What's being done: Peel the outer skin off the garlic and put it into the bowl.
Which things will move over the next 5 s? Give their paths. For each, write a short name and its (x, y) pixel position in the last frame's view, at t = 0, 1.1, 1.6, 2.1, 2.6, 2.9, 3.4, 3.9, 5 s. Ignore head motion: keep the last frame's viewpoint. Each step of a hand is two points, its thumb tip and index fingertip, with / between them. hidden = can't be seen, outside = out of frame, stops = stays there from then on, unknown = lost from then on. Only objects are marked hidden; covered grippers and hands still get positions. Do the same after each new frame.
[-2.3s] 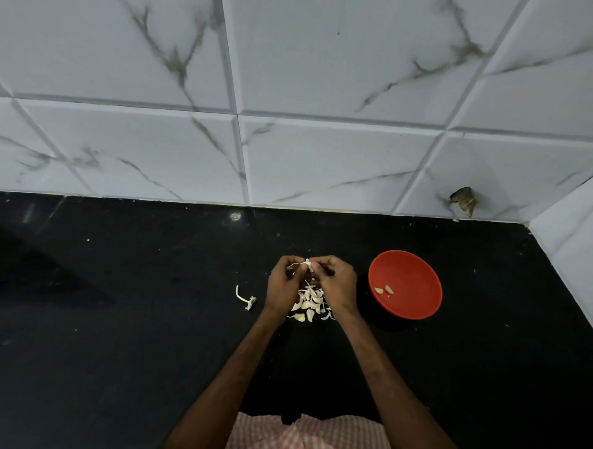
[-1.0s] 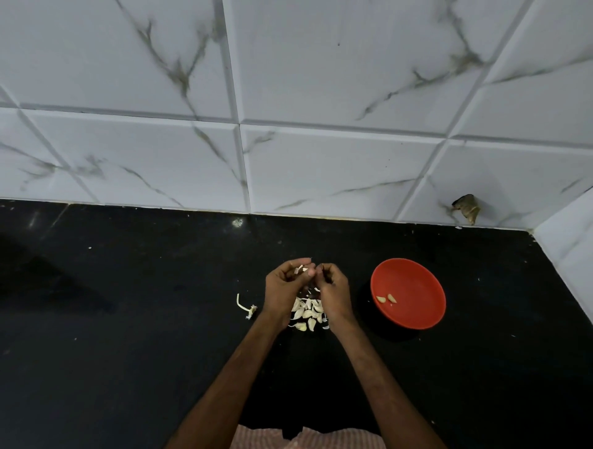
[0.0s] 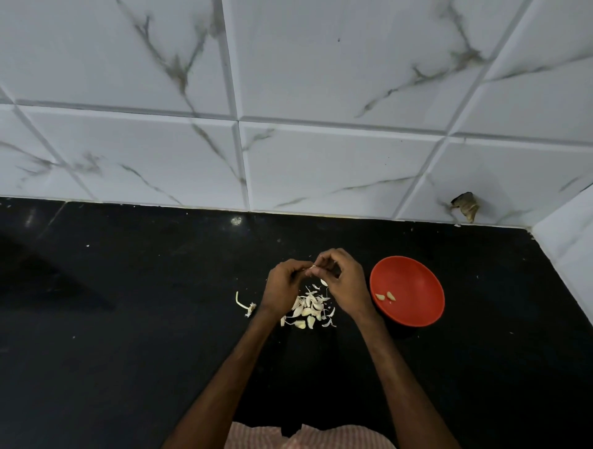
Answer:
garlic clove: (309, 268) (310, 266) (311, 260) (315, 261) (318, 261) (321, 261) (316, 257) (318, 252) (316, 258)
left hand: (309, 271)/(315, 264) (310, 265)/(308, 263) (308, 263)/(310, 260) (311, 264)/(313, 262) (312, 261)/(313, 263) (321, 260)/(316, 266) (310, 259)/(314, 260) (312, 255)/(319, 259) (315, 260)/(316, 262)
right hand: (312, 271)/(316, 266) (322, 261)/(318, 269) (319, 261)/(313, 265) (320, 253)/(316, 272) (324, 249)/(318, 271) (326, 250)/(320, 266) (328, 248)/(323, 269) (317, 256)/(324, 246) (320, 257)/(321, 249)

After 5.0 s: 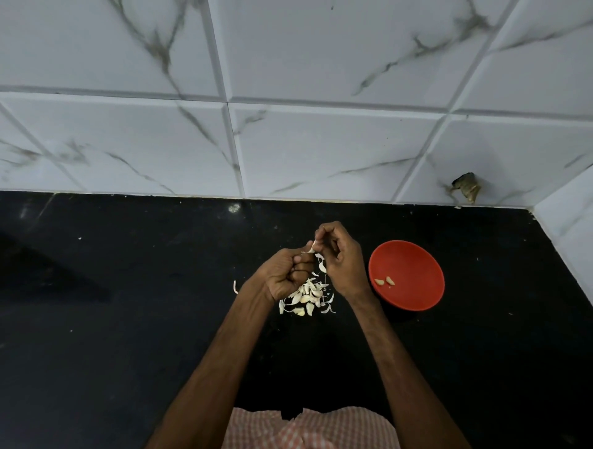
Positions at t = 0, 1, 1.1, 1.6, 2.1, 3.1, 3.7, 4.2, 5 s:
garlic clove: (313, 245) (317, 248) (317, 243) (303, 235) (312, 243) (318, 245) (311, 239) (316, 239) (308, 235)
left hand: (312, 247)/(313, 250) (315, 249)/(323, 253) (315, 250)/(322, 253) (299, 236)/(313, 236) (308, 239)/(311, 239) (314, 237)/(313, 244) (307, 233)/(314, 240) (314, 239)/(316, 245) (311, 236)/(311, 245)
right hand: (318, 245)/(318, 236) (325, 243)/(322, 234) (325, 241)/(321, 236) (321, 243)/(322, 233) (317, 240)/(318, 229) (325, 239)/(334, 236) (316, 235)/(325, 224) (316, 238)/(325, 228) (312, 230)/(312, 223)

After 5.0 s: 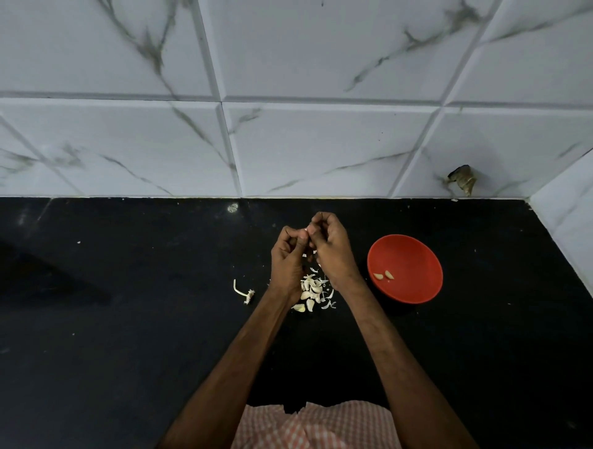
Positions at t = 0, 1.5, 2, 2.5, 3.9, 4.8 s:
left hand: (308, 231)/(308, 241) (306, 241)/(306, 229) (311, 237)/(307, 253) (299, 232)/(311, 251) (300, 237)/(304, 231) (302, 237)/(306, 234)
right hand: (309, 226)/(309, 219) (320, 228)/(316, 230) (316, 233)/(316, 234) (310, 234)/(314, 235) (306, 236)/(307, 232) (313, 235)/(311, 230)

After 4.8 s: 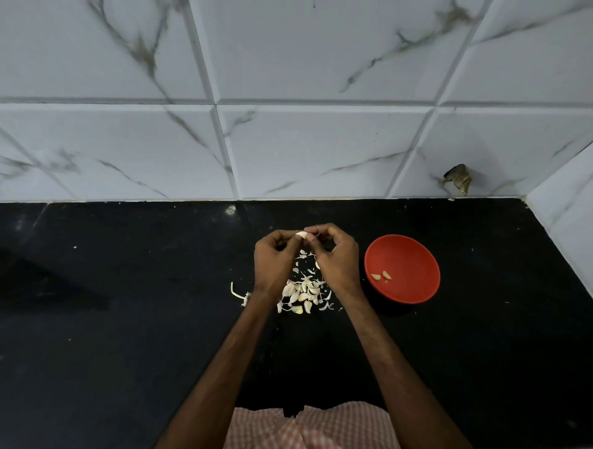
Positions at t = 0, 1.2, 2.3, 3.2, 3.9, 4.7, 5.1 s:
left hand: (298, 238)/(302, 235) (297, 241)/(301, 243) (303, 242)/(305, 233) (308, 245)/(308, 233) (309, 244)/(308, 234) (299, 238)/(303, 242) (296, 236)/(301, 242)

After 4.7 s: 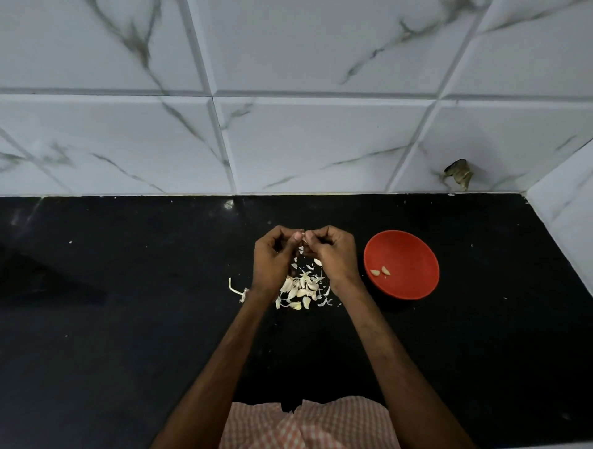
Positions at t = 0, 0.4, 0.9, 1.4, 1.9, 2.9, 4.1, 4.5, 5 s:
left hand: (298, 234)/(302, 238) (294, 232)/(300, 238) (290, 231)/(292, 240) (293, 234)/(296, 246) (297, 236)/(301, 243) (294, 230)/(301, 229) (296, 235)/(300, 226) (296, 231)/(300, 228) (290, 224)/(297, 227)

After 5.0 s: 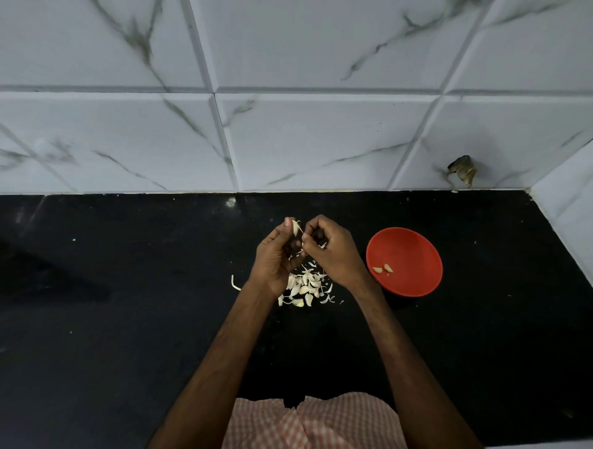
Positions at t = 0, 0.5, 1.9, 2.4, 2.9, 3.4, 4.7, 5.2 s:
left hand: (293, 221)/(299, 224) (296, 226)/(301, 224) (302, 232)/(300, 229) (300, 231)/(300, 228) (288, 224)/(297, 226) (298, 226)/(304, 233) (304, 234)/(304, 232) (292, 230)/(296, 233)
right hand: (303, 239)/(306, 238) (300, 227)/(304, 223) (299, 229)/(306, 232) (300, 231)/(306, 235) (305, 228)/(304, 223) (300, 240)/(300, 234) (310, 230)/(315, 227) (316, 237)/(314, 234)

